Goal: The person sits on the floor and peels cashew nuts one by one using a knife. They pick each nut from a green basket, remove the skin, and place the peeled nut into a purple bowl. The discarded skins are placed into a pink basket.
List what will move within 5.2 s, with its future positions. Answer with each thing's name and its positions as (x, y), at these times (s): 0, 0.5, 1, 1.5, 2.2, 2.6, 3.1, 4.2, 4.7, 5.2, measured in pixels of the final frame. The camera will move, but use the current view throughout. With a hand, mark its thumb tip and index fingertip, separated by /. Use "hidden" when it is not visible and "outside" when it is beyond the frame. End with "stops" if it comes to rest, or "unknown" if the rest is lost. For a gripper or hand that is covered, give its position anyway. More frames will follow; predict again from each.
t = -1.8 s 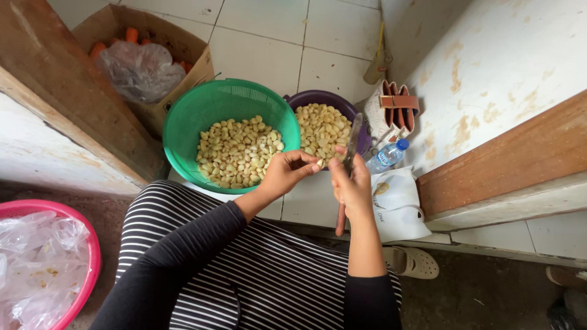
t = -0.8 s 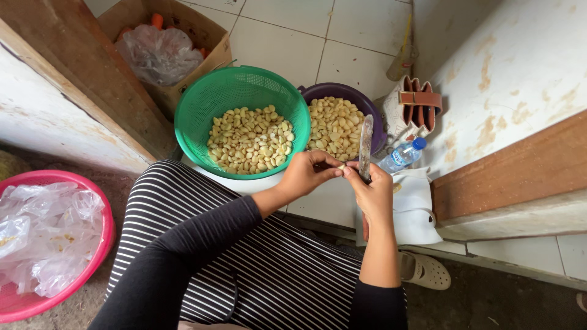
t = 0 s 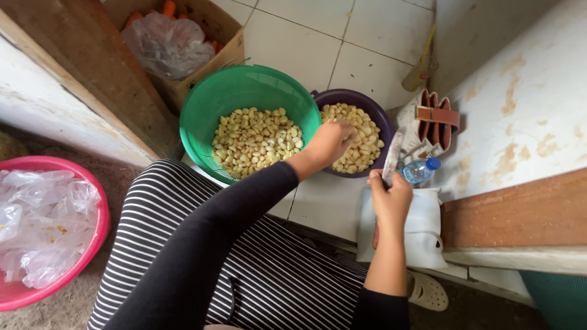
knife with wooden handle: (386, 183) (351, 157) (240, 138) (254, 122) (328, 130) (327, 126) (308, 118) (249, 120) stops
pale cashew nut: hidden hidden hidden hidden hidden hidden (271, 87) (240, 103) (245, 106) (240, 113)
left hand: (352, 139)/(355, 135) (320, 141)/(338, 146) (174, 130)/(190, 125) (29, 125)/(51, 132) (266, 120)/(265, 121) (264, 123)/(262, 127) (267, 81)/(274, 81) (234, 112)/(239, 102) (242, 113)/(243, 108) (240, 115)/(242, 109)
right hand: (373, 172)/(374, 173) (331, 162)/(336, 156) (217, 143)/(225, 137) (231, 116)/(243, 119) (311, 131)/(320, 122) (312, 130)/(319, 122) (293, 112)/(300, 106) (248, 126)/(248, 99) (255, 127)/(255, 105) (255, 125)/(256, 115)

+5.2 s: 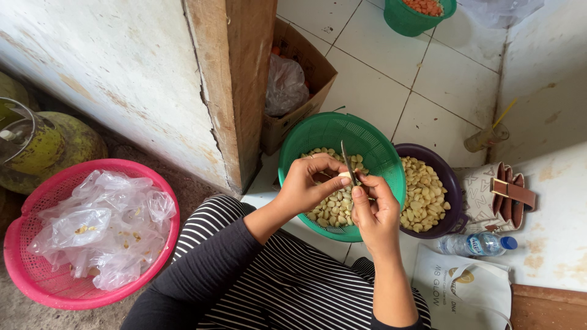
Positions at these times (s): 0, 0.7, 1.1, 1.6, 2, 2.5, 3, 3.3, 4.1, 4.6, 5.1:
knife with wooden handle: (354, 183) (363, 179) (358, 179) (358, 179) (357, 179) (359, 175) (354, 178) (358, 177) (413, 202) (453, 209) (367, 174)
pale cashew nut: (346, 177) (344, 156) (343, 157) (350, 160) (350, 161) (350, 166) (347, 155) (346, 155) hidden hidden hidden
left hand: (347, 180)/(346, 172) (336, 155)/(346, 149) (334, 153)/(345, 148) (344, 161)/(354, 152) (344, 162)/(352, 156) (349, 169)/(356, 163) (338, 154)/(351, 149) (337, 152)/(351, 154) (355, 190)/(365, 196) (351, 179)/(365, 189) (192, 137)/(208, 140)
right hand: (356, 190)/(356, 179) (367, 181)/(360, 173) (362, 180)/(350, 176) (358, 182)/(360, 162) (355, 184)/(358, 161) (357, 178)/(360, 171) (356, 181)/(355, 175) (362, 180)/(351, 172) (397, 198)/(400, 196) (438, 199)/(442, 195) (355, 181)/(356, 173)

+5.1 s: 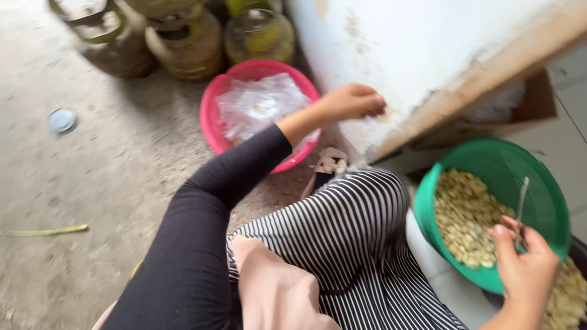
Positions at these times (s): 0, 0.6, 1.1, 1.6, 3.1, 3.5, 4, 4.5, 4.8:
knife with wooden handle: (518, 231) (524, 272) (533, 299) (541, 308) (569, 297) outside outside (536, 294) outside
pale cashew nut: hidden hidden hidden hidden (549, 271) (548, 323) hidden hidden hidden
pale cashew nut: hidden hidden hidden hidden (515, 236) (508, 236) (507, 251) (513, 267) (558, 329)
left hand: (387, 96)/(390, 107) (442, 144)/(430, 146) (451, 208)/(464, 211) (447, 200)/(448, 203) (512, 234)/(512, 239) (510, 237)/(509, 237) (504, 253)/(509, 249) (509, 264)/(510, 259) (518, 255)/(510, 255)
right hand: (499, 228)/(504, 223) (503, 256)/(512, 249) (522, 290)/(532, 285) (526, 302)/(536, 296) (557, 277)/(551, 274) (551, 325)/outside (567, 302)/(573, 299) (515, 270)/(518, 270) (560, 329)/outside

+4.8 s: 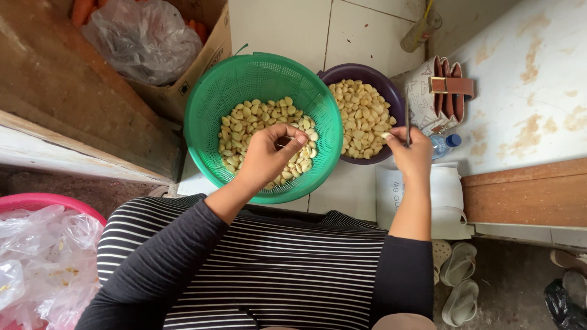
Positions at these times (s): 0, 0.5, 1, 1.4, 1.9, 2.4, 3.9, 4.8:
knife with wooden handle: (408, 140) (408, 135) (386, 134) (377, 131) (373, 129) (341, 132) (319, 133) (318, 131)
pale cashew nut: hidden hidden hidden hidden hidden (305, 137) (303, 121) (300, 121)
left hand: (305, 138)/(306, 140) (297, 122)/(296, 131) (278, 140)/(281, 135) (272, 164)/(275, 147) (272, 166)/(277, 151) (306, 146)/(304, 133) (303, 126)/(306, 118) (303, 125)/(300, 119)
right hand: (387, 135)/(390, 132) (390, 128)/(392, 130) (366, 126)/(379, 138) (356, 125)/(369, 135) (353, 125)/(366, 135) (321, 140)/(326, 137) (322, 137)/(315, 121) (319, 137)/(316, 118)

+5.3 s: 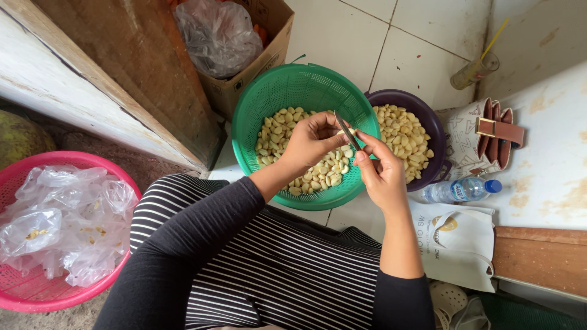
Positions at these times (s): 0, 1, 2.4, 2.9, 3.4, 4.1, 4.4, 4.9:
knife with wooden handle: (358, 148) (351, 146) (363, 143) (357, 149) (434, 164) (405, 163) (400, 160) (389, 157)
pale cashew nut: (349, 133) (340, 139) (339, 131) (349, 148) (417, 161) hidden hidden hidden
left hand: (346, 137)/(345, 130) (340, 141)/(339, 135) (337, 135)/(333, 128) (343, 147)/(339, 143) (329, 116)/(322, 124) (298, 132)/(304, 129) (288, 146)/(298, 140) (294, 150)/(302, 140)
right hand: (357, 154)/(358, 134) (351, 150)/(352, 136) (363, 142)/(365, 139) (342, 154)/(345, 143) (417, 161)/(424, 160) (388, 156)/(397, 166) (384, 155)/(392, 154) (376, 157)/(382, 155)

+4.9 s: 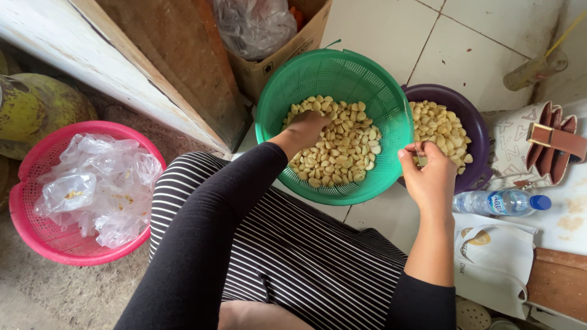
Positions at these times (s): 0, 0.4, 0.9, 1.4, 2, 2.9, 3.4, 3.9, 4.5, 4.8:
knife with wooden handle: (416, 154) (411, 151) (382, 142) (301, 176) (300, 178) (306, 168) (303, 172) (311, 164) (313, 174) (316, 168)
pale cashew nut: hidden hidden (340, 100) (295, 146) (292, 153) (292, 153) (298, 156) (299, 163) (308, 156) (309, 157)
left hand: (317, 137)/(326, 128) (327, 134)/(331, 120) (334, 108)/(343, 91) (287, 159)/(295, 137) (282, 166)/(290, 147) (283, 163)/(291, 144) (288, 165)/(293, 156) (294, 169)/(299, 159) (295, 156)/(309, 151) (299, 156)/(315, 151)
right hand: (402, 153)/(409, 151) (394, 150)/(402, 147) (372, 141)/(373, 126) (300, 180)/(303, 144) (295, 182)/(300, 148) (309, 176)/(309, 154) (301, 178)/(304, 154) (312, 176)/(315, 168) (313, 181)/(312, 154) (316, 177)/(317, 162)

